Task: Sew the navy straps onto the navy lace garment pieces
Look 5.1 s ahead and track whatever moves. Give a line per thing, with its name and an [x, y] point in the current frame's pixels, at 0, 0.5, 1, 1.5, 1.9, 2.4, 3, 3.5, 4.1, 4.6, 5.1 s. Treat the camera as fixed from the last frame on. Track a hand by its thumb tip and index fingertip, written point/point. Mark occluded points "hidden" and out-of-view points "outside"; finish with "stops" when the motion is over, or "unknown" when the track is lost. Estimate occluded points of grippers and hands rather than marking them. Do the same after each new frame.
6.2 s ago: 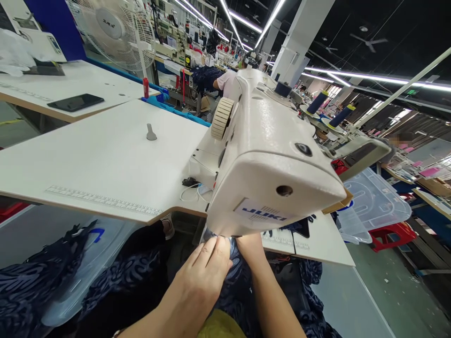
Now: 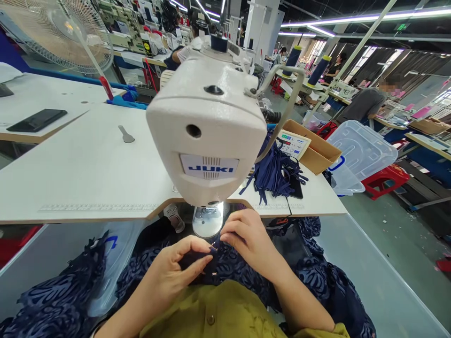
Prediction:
navy lace garment piece: [225, 266] [217, 269] [212, 266] [214, 270] [214, 268] [217, 266] [215, 268] [212, 269] [214, 260] [221, 254] [222, 250]
navy strap: [217, 247] [229, 236] [236, 267] [238, 262] [233, 237] [227, 233] [233, 240] [233, 249] [200, 224] [207, 217] [208, 214]
left hand: [211, 256]/[209, 256] [215, 254]/[212, 252] [208, 254]/[210, 259] [210, 259]/[209, 264] [210, 251]/[203, 250] [208, 250]/[195, 261] [209, 251]/[198, 262] [203, 255]/[196, 270] [194, 241]/[182, 222] [198, 243]/[218, 231] [209, 232]/[217, 220]
right hand: [226, 238]/[225, 237] [220, 251]/[220, 247] [225, 253]/[222, 259] [219, 259]/[221, 258] [214, 245]/[219, 241] [215, 239]/[218, 241] [216, 247]/[221, 246] [219, 250]/[223, 251] [219, 222]/[220, 220] [221, 210]/[222, 209] unknown

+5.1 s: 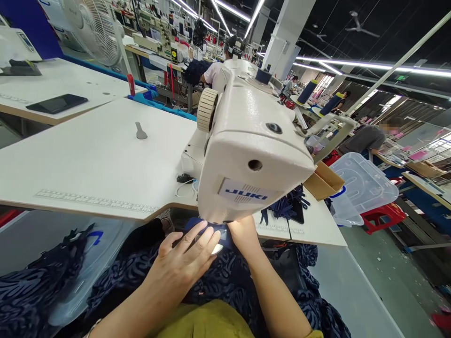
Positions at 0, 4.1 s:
navy lace garment piece: [225, 272] [205, 276]

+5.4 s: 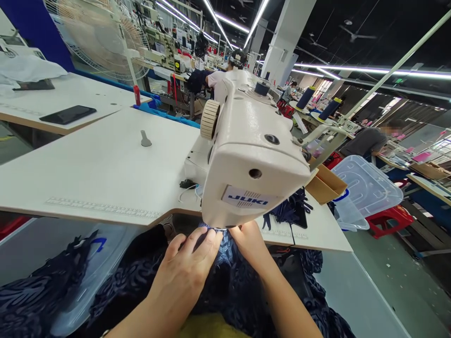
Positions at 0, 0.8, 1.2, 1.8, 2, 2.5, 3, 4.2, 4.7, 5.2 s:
navy lace garment piece: [229, 272] [230, 272] [230, 273] [228, 273] [229, 270] [228, 270] [226, 267] [228, 272] [223, 277] [218, 282]
left hand: [206, 251]/[221, 238] [206, 252]/[219, 236] [208, 252]/[221, 238] [207, 260]/[226, 245] [207, 261]/[226, 244] [206, 258]/[225, 237] [205, 258]/[221, 239] [209, 279]/[222, 257] unknown

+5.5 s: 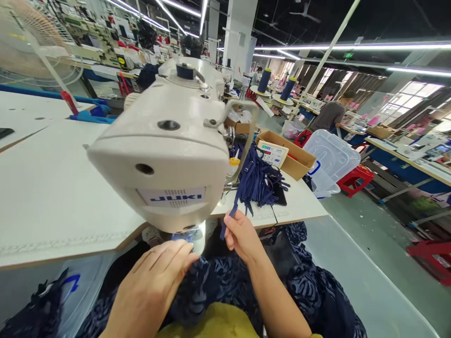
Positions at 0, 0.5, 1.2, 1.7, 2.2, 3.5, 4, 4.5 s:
navy lace garment piece: [201, 282] [191, 288] [193, 286] [198, 282] [204, 279] [200, 275] [204, 279] [209, 276]
navy strap: [231, 214] [211, 225] [213, 217] [206, 224] hidden hidden hidden hidden
left hand: [192, 268]/[192, 248] [180, 271]/[191, 253] [183, 270]/[199, 255] [185, 268]/[200, 253] [193, 258]/[198, 242] [194, 258]/[193, 240] [196, 258]/[198, 241] [198, 254]/[199, 238]
right hand: [225, 216]/[224, 221] [209, 229]/[209, 227] [204, 231]/[205, 230] [203, 228]/[208, 229] [199, 217]/[195, 219] unknown

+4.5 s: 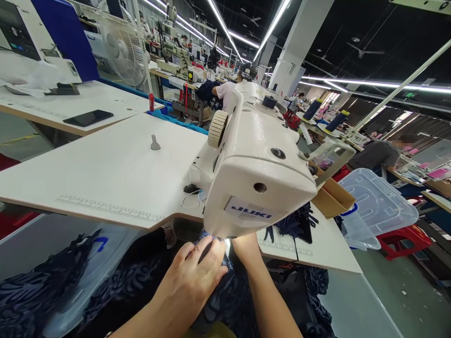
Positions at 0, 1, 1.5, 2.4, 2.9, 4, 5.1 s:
navy lace garment piece: [231, 291] [224, 287] [224, 293] [220, 290] [225, 287] [236, 275] [225, 287]
left hand: [225, 263]/[229, 247] [219, 263]/[226, 246] [218, 272]/[230, 259] [212, 272]/[227, 257] [215, 266]/[229, 250] [233, 289]/[228, 249] [197, 269]/[222, 255]
right hand: [227, 222]/[221, 209] [237, 228]/[231, 227] [231, 273]/[227, 281] [231, 245]/[229, 244] [233, 239]/[234, 238] [271, 256]/[275, 269] [234, 243]/[228, 238]

